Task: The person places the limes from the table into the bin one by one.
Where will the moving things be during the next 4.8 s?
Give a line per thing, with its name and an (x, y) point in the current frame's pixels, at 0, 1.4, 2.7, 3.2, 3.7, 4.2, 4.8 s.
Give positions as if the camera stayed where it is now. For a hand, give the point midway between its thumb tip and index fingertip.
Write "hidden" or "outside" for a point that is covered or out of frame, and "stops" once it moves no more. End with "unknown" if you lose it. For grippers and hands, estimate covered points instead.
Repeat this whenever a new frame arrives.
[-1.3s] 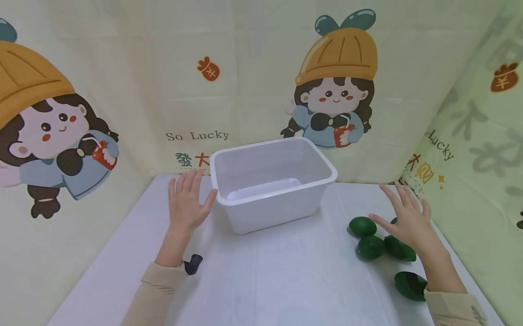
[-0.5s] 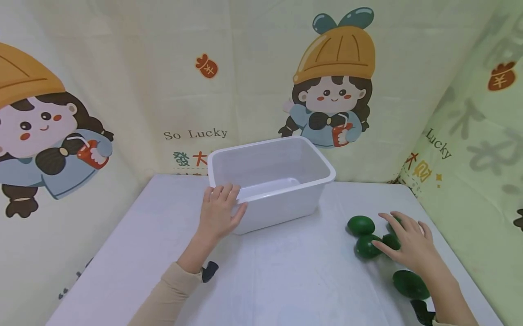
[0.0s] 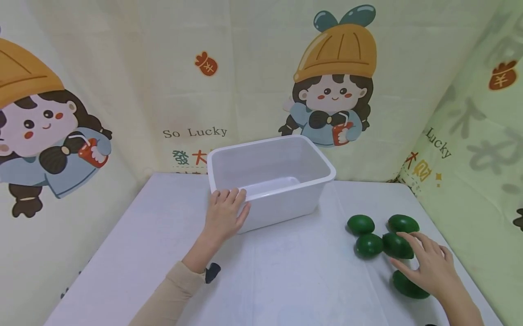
green lime: (411, 284) (411, 284) (411, 282) (408, 280) (408, 277) (407, 269) (397, 250)
right hand: (397, 249) (418, 284) (415, 289) (415, 288) (415, 286) (416, 276) (406, 259)

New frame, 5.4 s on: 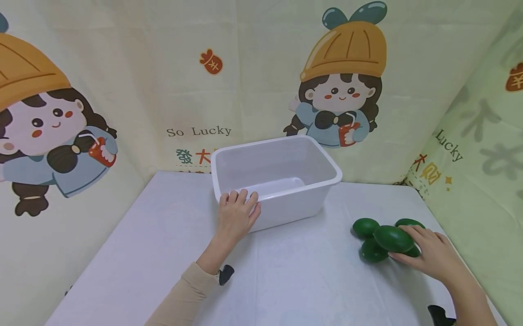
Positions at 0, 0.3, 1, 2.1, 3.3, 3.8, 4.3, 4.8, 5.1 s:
green lime: (394, 239) (389, 231) (377, 217) (366, 196) (357, 179) (350, 173) (341, 169) (333, 166) (330, 165)
right hand: (400, 246) (394, 236) (383, 223) (371, 200) (361, 184) (353, 177) (345, 173) (336, 170) (332, 169)

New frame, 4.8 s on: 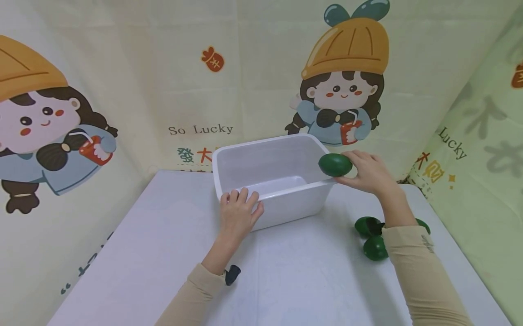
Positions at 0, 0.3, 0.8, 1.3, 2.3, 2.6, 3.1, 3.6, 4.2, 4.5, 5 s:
green lime: (336, 165) (332, 164) (326, 164) (324, 162) hidden hidden hidden hidden hidden hidden hidden
right hand: (339, 169) (335, 168) (329, 167) (327, 166) (324, 169) (325, 169) (331, 170) (339, 173) (352, 186) (359, 194) (371, 206)

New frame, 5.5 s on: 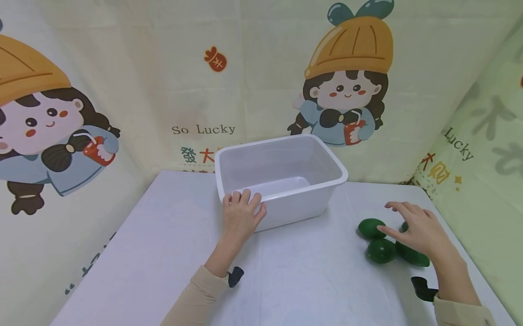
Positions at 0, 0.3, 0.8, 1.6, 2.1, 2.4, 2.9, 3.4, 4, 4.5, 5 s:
right hand: (387, 219) (395, 226) (405, 232) (416, 242) (419, 248) (418, 251) (417, 251) (418, 254) stops

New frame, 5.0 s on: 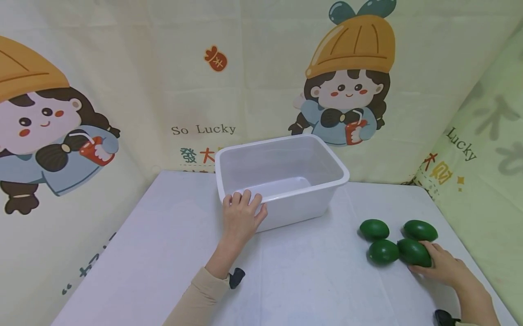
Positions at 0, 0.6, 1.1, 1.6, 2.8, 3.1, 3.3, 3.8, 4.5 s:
green lime: (414, 253) (417, 248) (418, 242) (417, 237) (403, 225) (397, 219) (392, 216) (386, 210) (375, 203)
right hand: (419, 258) (423, 254) (424, 248) (421, 244) (408, 230) (402, 224) (397, 221) (391, 216) (379, 208)

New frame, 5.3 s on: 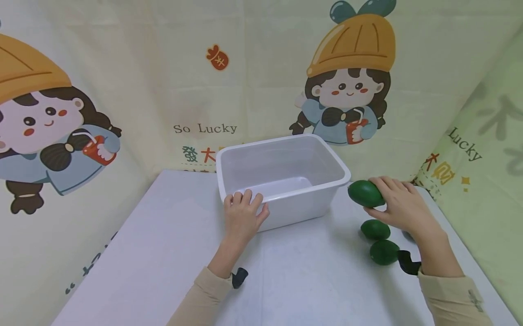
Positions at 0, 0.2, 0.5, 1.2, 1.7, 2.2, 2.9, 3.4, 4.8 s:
green lime: (366, 194) (364, 191) (364, 188) (357, 179) (354, 174) (351, 169) (341, 163) (332, 161) (324, 159)
right hand: (370, 198) (368, 196) (367, 192) (359, 183) (356, 178) (354, 173) (344, 166) (336, 163) (326, 163)

